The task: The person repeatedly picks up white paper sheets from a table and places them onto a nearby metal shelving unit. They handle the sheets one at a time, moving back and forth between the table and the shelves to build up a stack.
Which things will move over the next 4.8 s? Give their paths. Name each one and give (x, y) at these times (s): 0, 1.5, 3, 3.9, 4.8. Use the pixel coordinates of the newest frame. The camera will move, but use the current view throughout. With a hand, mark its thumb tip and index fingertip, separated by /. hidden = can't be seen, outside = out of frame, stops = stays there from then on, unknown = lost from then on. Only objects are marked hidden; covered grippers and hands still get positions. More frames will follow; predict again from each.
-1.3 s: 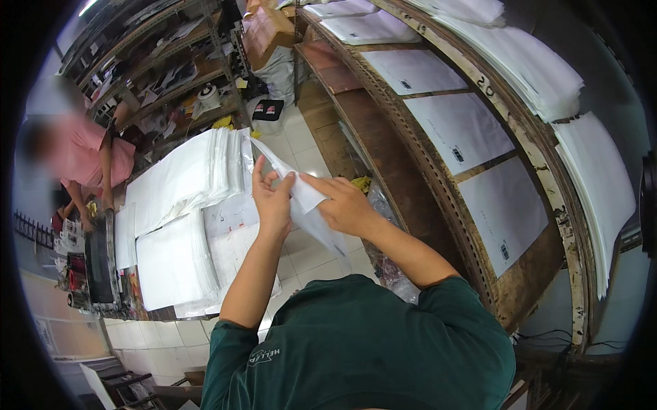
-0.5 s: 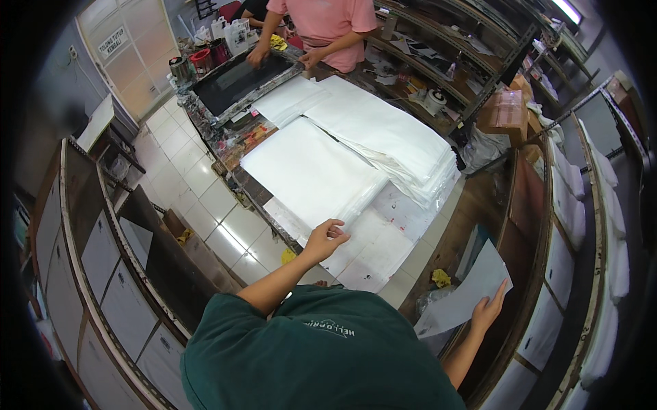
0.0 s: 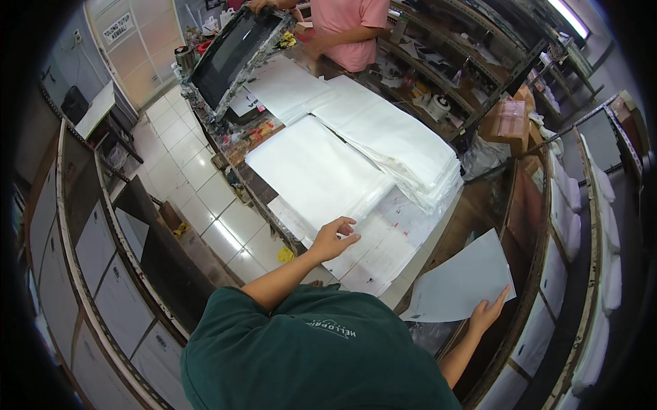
white printed sheet: (464, 285) (488, 331) (495, 396) (501, 401) (501, 401)
white printed sheet: (285, 88) (364, 140) (502, 297) (405, 350) outside
white printed sheet: hidden hidden hidden (277, 78) (333, 141)
left hand: (358, 237)/(354, 224) (342, 163)/(338, 156) (499, 249)/(502, 239) (355, 261)/(361, 244) (348, 149)/(350, 140)
right hand: (489, 304)/(510, 285) (504, 362)/(530, 354) (506, 408)/(513, 405) (435, 386)/(465, 371) unknown

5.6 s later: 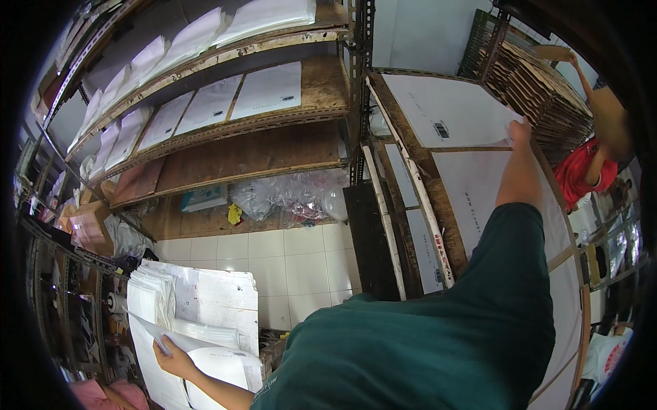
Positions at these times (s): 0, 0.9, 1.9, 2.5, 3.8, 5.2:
white printed sheet: (447, 111) (447, 97) stops
white printed sheet: (174, 340) (192, 255) (263, 280) (284, 275) (499, 174) hidden
white printed sheet: hidden hidden outside outside (220, 387) (208, 393)
left hand: (162, 336)/(155, 338) (155, 266)/(139, 254) (255, 312)/(253, 303) (232, 364)/(201, 361) (213, 396)/(206, 390) (176, 326)/(160, 305)
right hand: (517, 124)/(527, 117) (211, 226)/(210, 213) (259, 302)/(255, 280) (276, 290)/(241, 263) (566, 211)/(570, 194) (357, 165)/(359, 143)

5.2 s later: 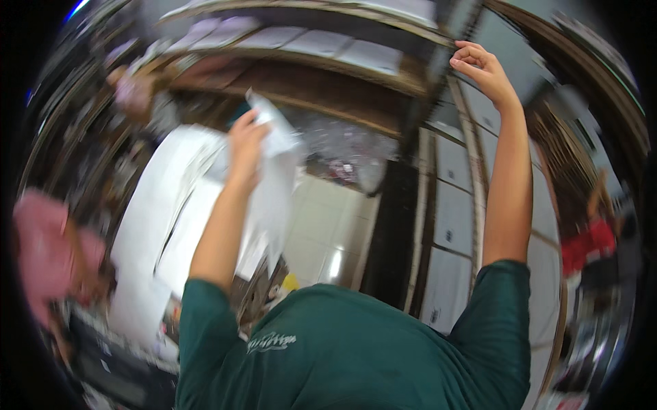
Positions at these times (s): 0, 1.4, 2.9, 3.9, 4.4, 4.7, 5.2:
white printed sheet: (272, 179) (284, 183) (529, 272) (526, 307) stops
white printed sheet: hidden (140, 289) (215, 300) (342, 281) (372, 297) (348, 317) (344, 319)
left hand: (268, 129)/(259, 113) (174, 281)/(162, 270) (187, 301)/(177, 284) (363, 357)/(350, 281) (367, 379)/(354, 324) (303, 362)/(283, 326) (278, 338)/(254, 306)
right hand: (466, 74)/(466, 71) (352, 145)/(343, 99) (559, 307)/(572, 304) (333, 323)/(334, 300) (362, 315)/(372, 297) (385, 309)/(390, 291) (393, 329)/(398, 319)

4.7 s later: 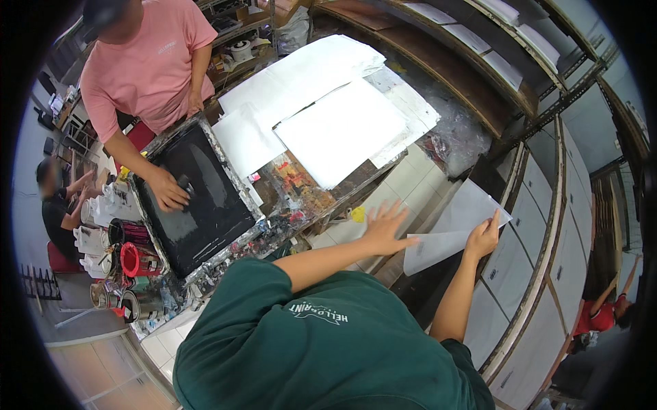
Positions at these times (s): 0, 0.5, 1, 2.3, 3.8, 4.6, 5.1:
white printed sheet: (457, 223) (486, 201) (489, 202) (459, 223) (524, 224) (527, 343) (532, 340)
white printed sheet: (246, 141) (246, 141) (246, 141) (246, 141) (315, 125) (413, 226) (398, 249)
left hand: (417, 244)/(406, 209) (407, 212)/(394, 179) (479, 155)/(482, 150) (357, 191)/(348, 187) (338, 120)/(330, 123) (399, 219)/(411, 213) (401, 241)/(416, 224)
right hand: (489, 224)/(498, 210) (512, 221)/(528, 202) (525, 252)/(552, 222) (485, 224)/(502, 196) (591, 265)/(610, 250) (530, 400)/(544, 395) (536, 397)/(541, 397)

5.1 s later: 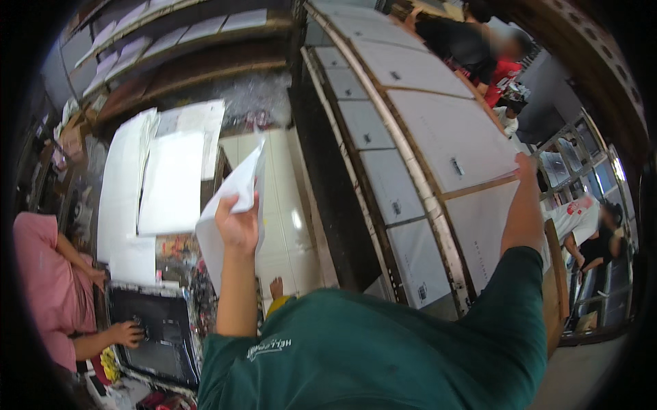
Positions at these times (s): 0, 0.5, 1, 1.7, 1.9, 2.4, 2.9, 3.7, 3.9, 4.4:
white printed sheet: (231, 205) (234, 193) (265, 188) (309, 192) (317, 194) (353, 157) (506, 252) (492, 242) (495, 235) (495, 235)
white printed sheet: (131, 261) (131, 261) (131, 261) (131, 261) (131, 261) (149, 224) (195, 199) (258, 196) (265, 193) (306, 165)
left hand: (231, 198)/(234, 179) (253, 146)/(262, 142) (282, 169)/(298, 168) (188, 223)/(209, 217) (162, 246)/(184, 230) (157, 204)/(162, 204) (209, 168)/(213, 172) (225, 166)/(235, 161) (244, 168)/(254, 162) (292, 181)/(309, 179)
right hand: (512, 152)/(517, 149) (346, 59)/(346, 40) (276, 171)/(283, 158) (334, 175)/(328, 154) (339, 185)/(331, 162) (394, 171)/(403, 125) (572, 259)/(580, 245) (565, 248)/(576, 238) (543, 267)/(555, 234) (308, 208)/(309, 185)

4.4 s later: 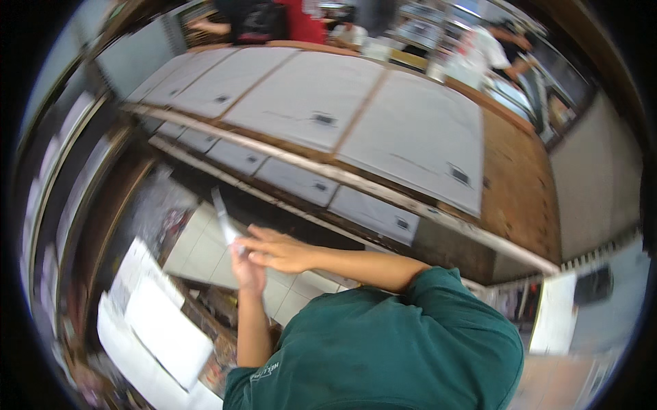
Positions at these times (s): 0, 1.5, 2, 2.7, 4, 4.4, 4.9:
white printed sheet: (228, 228) (263, 246) (373, 200) stops
white printed sheet: hidden (179, 355) (222, 292) (232, 278) (248, 252) (239, 259) (233, 266)
left hand: (232, 244)/(244, 229) (175, 337)/(186, 337) (227, 297)/(227, 291) (237, 290)/(239, 282) (255, 252)/(269, 241) (262, 247)/(286, 239) (197, 322)/(190, 338)
right hand: (258, 257)/(243, 239) (320, 222)/(302, 209) (447, 164)/(444, 152) (432, 160)/(437, 151) (283, 258)/(267, 241) (259, 241)/(253, 228) (265, 230)/(243, 221)

